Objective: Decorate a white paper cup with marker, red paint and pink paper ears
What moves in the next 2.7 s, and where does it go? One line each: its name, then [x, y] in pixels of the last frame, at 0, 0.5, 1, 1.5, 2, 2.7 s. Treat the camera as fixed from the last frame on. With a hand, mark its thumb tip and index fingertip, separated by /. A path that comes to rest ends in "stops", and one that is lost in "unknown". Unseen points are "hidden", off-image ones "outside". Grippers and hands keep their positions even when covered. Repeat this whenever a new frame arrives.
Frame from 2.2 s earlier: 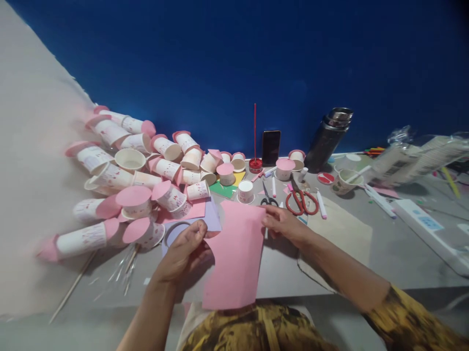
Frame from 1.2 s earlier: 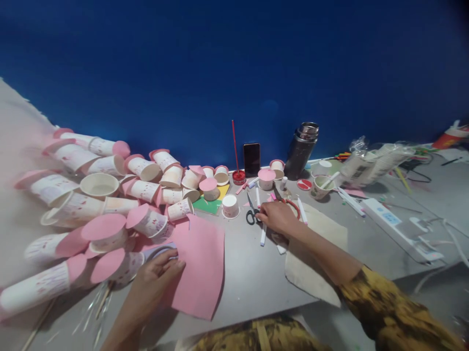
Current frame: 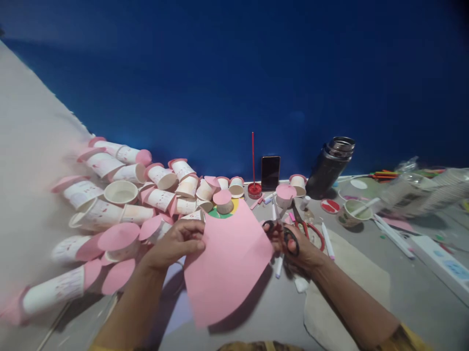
pink paper sheet: [226, 261] [229, 240] [226, 229] [213, 231] [215, 236] [214, 237]
black-handled scissors: [281, 235] [283, 224] [272, 231] [260, 245] stops
left hand: [209, 248]/[207, 240] [203, 250]/[211, 240] [221, 236]/[234, 228] [212, 238]/[223, 222] [218, 244]/[230, 234] [215, 247]/[221, 237]
right hand: [287, 246]/[268, 234] [267, 237]/[269, 228] [268, 240]/[263, 238] [268, 253]/[258, 265] [265, 255]/[260, 266] [262, 257]/[261, 268]

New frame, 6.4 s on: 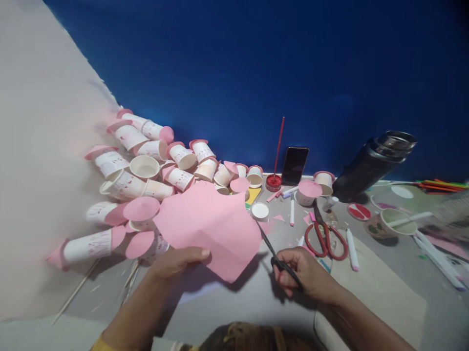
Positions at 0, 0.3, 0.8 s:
right hand: [270, 283]/[280, 282] [270, 282]/[281, 282] [282, 287]/[282, 288]

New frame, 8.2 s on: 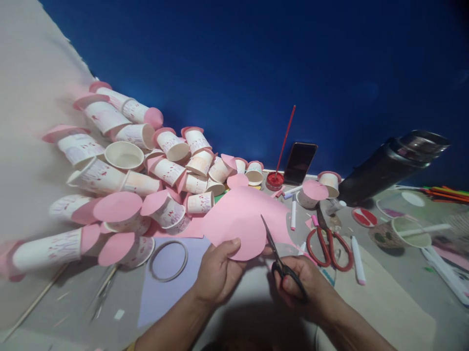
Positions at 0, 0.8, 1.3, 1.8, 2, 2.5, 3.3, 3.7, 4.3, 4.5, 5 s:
pink paper sheet: [242, 222] [241, 222] [240, 223] [242, 225] [242, 225] [244, 227] [246, 233] [246, 235] [242, 238] [241, 238] [243, 243]
black-handled scissors: [279, 262] [280, 266] [280, 265] [279, 267] [279, 267] [278, 269] [279, 273] [279, 274] [278, 274] [279, 274] [279, 278]
left hand: [245, 237]/[250, 213] [241, 240]/[250, 246] [242, 239]/[248, 237] [239, 227]/[234, 207] [239, 227]/[235, 207] [237, 228]/[234, 206] [236, 233]/[240, 224] [237, 236]/[240, 231] [237, 239]/[241, 227] [237, 239]/[241, 228] [238, 243]/[244, 228]
right hand: [279, 285]/[283, 294] [272, 292]/[287, 298] [273, 291]/[288, 297] [282, 289]/[284, 299] [282, 290]/[285, 299] [277, 295]/[288, 302] [278, 302]/[286, 302] [280, 302]/[287, 302] [273, 302]/[288, 304] [273, 303]/[288, 305] [275, 308]/[287, 307]

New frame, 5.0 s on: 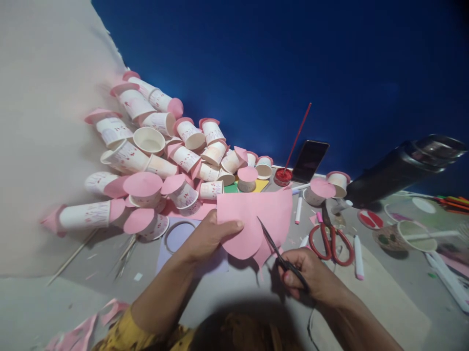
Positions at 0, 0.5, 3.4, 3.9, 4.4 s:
pink paper sheet: [251, 224] [249, 228] [243, 242] [242, 243] [246, 247]
black-handled scissors: [281, 259] [282, 262] [282, 269] [283, 270] [285, 272]
left hand: [247, 223]/[253, 212] [247, 228]/[249, 224] [245, 240]/[230, 249] [246, 239]/[228, 250] [250, 244]/[229, 250]
right hand: [277, 281]/[286, 286] [279, 283]/[284, 287] [275, 294]/[289, 296] [275, 293]/[289, 296] [278, 295]/[297, 296]

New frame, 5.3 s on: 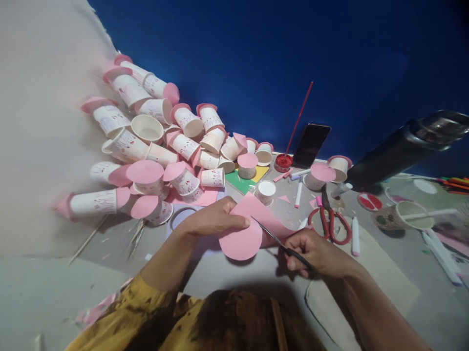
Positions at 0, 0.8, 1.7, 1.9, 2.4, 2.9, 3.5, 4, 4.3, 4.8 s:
pink paper sheet: [246, 229] [257, 206] [255, 207] [255, 209] [254, 211] [253, 213] [252, 221] stops
black-handled scissors: [286, 249] [286, 232] [286, 234] [286, 235] [287, 236] stops
left hand: [253, 226]/[235, 232] [254, 202]/[245, 216] [252, 203]/[242, 217] [253, 203]/[239, 218] [253, 206]/[241, 220] [251, 207]/[237, 221] [253, 214]/[239, 225] [254, 214]/[235, 226] stops
right hand: [277, 268]/[297, 270] [281, 246]/[290, 255] [282, 249]/[294, 256] [281, 249]/[293, 257] [282, 253]/[296, 260] [282, 253]/[293, 258] [285, 255]/[296, 265] [285, 255]/[293, 264] stops

